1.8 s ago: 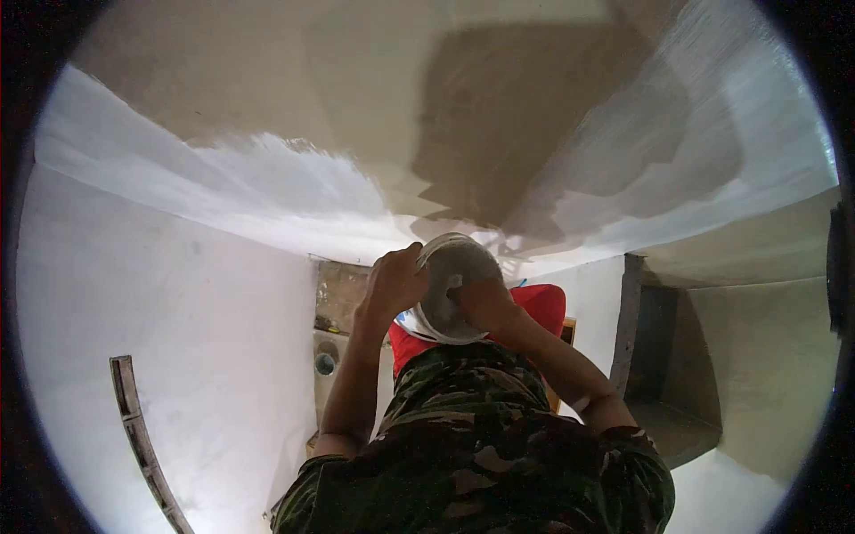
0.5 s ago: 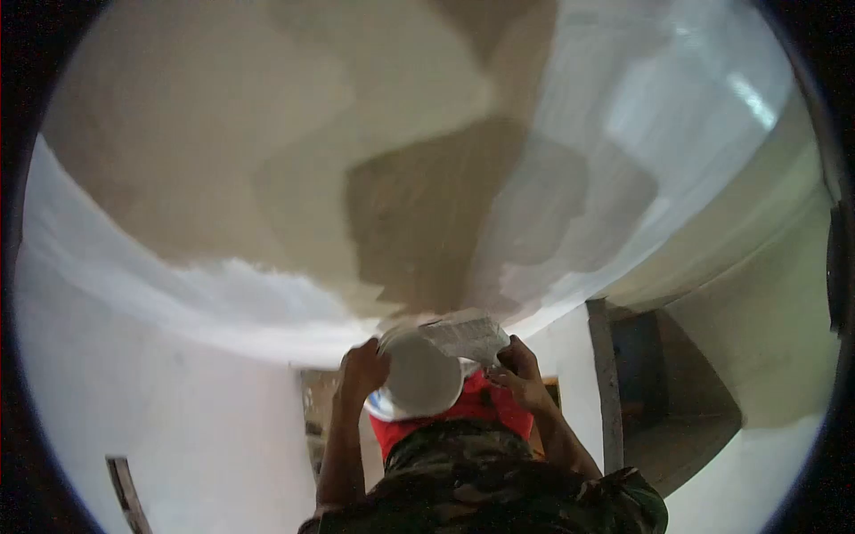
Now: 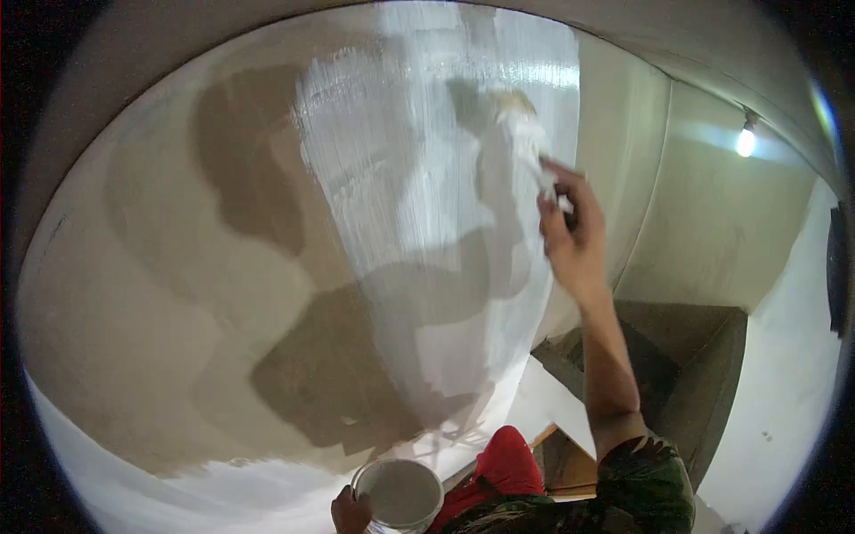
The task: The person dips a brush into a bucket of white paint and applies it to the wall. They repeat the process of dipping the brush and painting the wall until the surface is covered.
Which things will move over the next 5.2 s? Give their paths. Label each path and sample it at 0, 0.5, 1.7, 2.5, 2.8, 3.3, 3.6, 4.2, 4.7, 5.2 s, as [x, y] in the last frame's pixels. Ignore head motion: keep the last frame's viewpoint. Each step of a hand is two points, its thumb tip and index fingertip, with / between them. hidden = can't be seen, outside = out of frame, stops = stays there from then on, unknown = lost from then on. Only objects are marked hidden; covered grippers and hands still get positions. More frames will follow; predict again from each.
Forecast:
wide paint brush: [525, 138] [511, 87] [505, 28] [507, 140] [520, 175] [515, 25] [507, 173] [463, 54] [479, 165] [453, 184]
right hand: [551, 195]/[547, 163] [554, 116]/[541, 98] [546, 58]/[543, 42] [539, 175]/[535, 157] [561, 193]/[552, 181] [559, 57]/[559, 41] [539, 201]/[534, 182] [505, 94]/[497, 71] [525, 213]/[523, 184] [486, 236]/[479, 207]

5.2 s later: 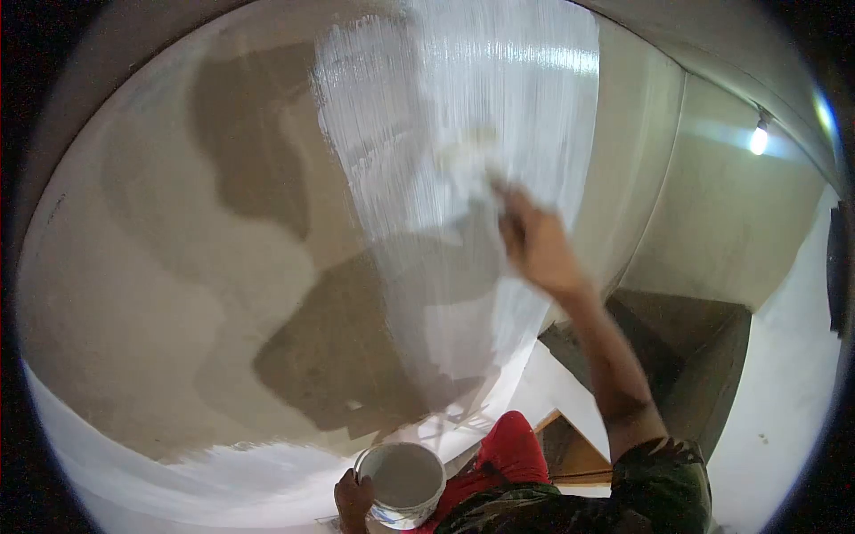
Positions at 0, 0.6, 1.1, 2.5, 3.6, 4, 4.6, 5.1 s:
wide paint brush: [474, 160] [499, 168] [487, 253] [523, 248] [531, 253] [523, 252] [444, 435] [423, 478]
right hand: [507, 216]/[501, 185] [539, 190]/[529, 174] [505, 291]/[500, 272] [548, 252]/[541, 236] [554, 265]/[549, 251] [537, 281]/[538, 264] [479, 436]/[465, 427] [443, 471]/[430, 463]

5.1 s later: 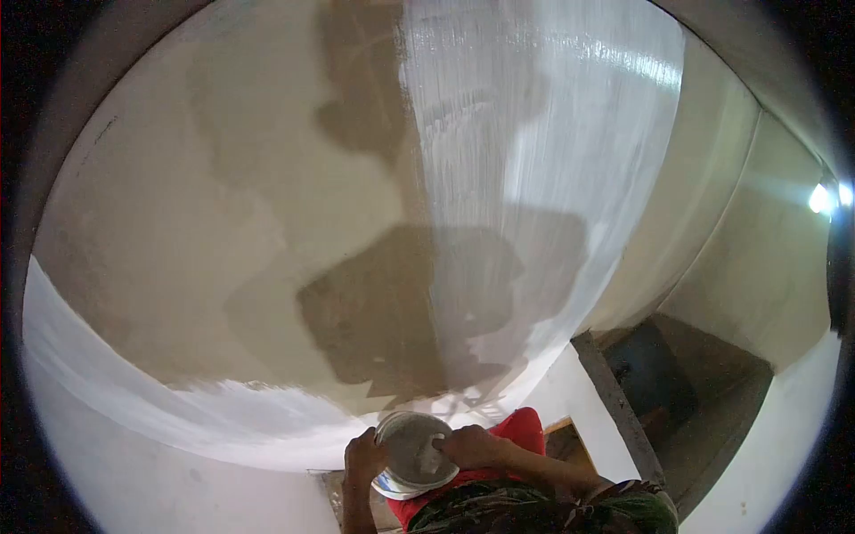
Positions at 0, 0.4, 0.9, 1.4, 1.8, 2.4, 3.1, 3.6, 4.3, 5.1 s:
wide paint brush: [429, 454] [415, 460] [417, 458] [419, 461] [420, 460] [478, 391] outside outside [469, 21] [415, 33]
right hand: [450, 451]/[440, 440] [430, 454]/[418, 447] [424, 451]/[412, 445] [430, 460]/[420, 457] [439, 456]/[431, 445] [506, 416]/[492, 399] [525, 46]/[526, 12] [518, 36]/[513, 8] [529, 89]/[525, 58] [477, 87]/[474, 55]

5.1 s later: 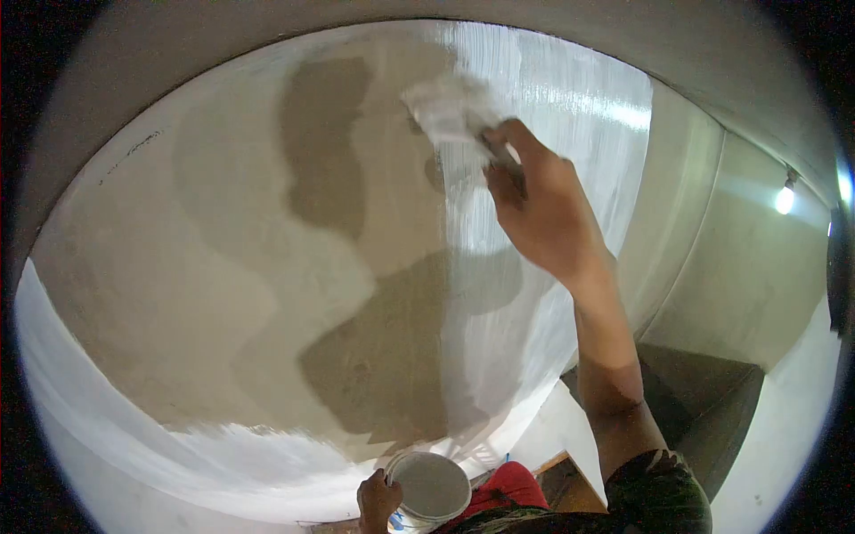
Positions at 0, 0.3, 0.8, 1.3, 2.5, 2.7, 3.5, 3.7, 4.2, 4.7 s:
wide paint brush: [454, 116] [449, 54] [493, 63] [519, 91] [524, 122] [487, 232] [566, 120] [547, 152] [501, 392] [524, 284]
right hand: [500, 163]/[497, 138] [486, 111]/[485, 86] [527, 97]/[526, 70] [562, 144]/[563, 119] [556, 163]/[552, 137] [510, 289]/[502, 258] [607, 151]/[603, 139] [567, 199]/[573, 174] [517, 406]/[515, 394] [531, 328]/[537, 310]

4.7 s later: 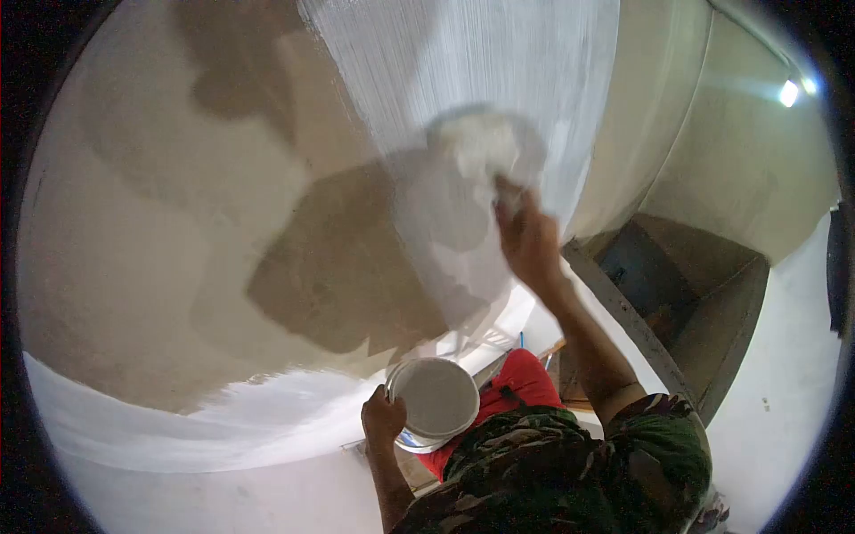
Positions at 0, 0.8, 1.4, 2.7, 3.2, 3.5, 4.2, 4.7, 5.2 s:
wide paint brush: [482, 151] [475, 313] [443, 386] [436, 393] [459, 393] [483, 370] [526, 294] [571, 243] [564, 250]
right hand: [501, 206]/[505, 182] [496, 328]/[490, 322] [467, 386]/[456, 382] [462, 387]/[455, 379] [495, 391]/[485, 382] [507, 373]/[492, 365] [556, 299]/[550, 300] [586, 259]/[587, 262] [577, 258]/[579, 262]

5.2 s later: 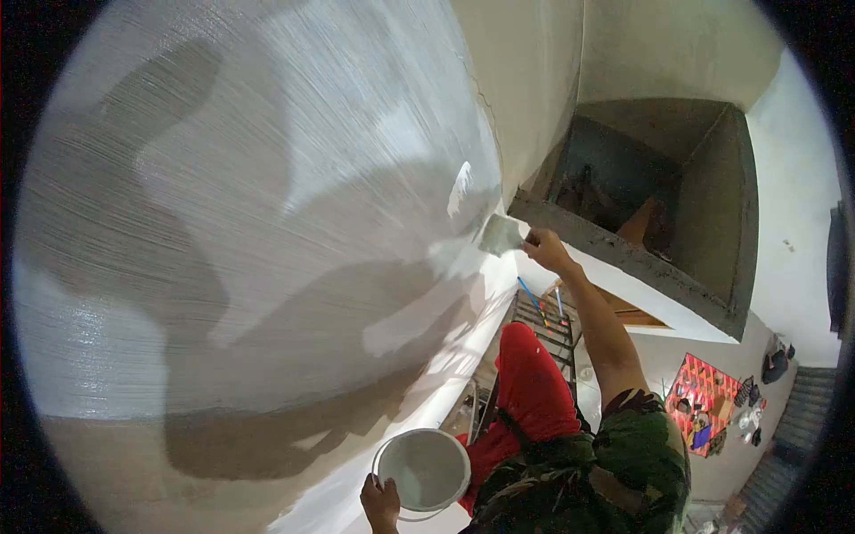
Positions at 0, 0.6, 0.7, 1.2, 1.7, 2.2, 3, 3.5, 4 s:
wide paint brush: [502, 235] [465, 99] [458, 135] [492, 210] [464, 109] [499, 191] [509, 233] [458, 140] [481, 249]
right hand: [521, 238]/[526, 239] [523, 126]/[524, 130] [501, 163]/[508, 167] [512, 215]/[521, 212] [508, 128]/[514, 129] [519, 195]/[527, 191] [525, 235]/[532, 232] [503, 163]/[516, 166] [502, 256]/[510, 252]

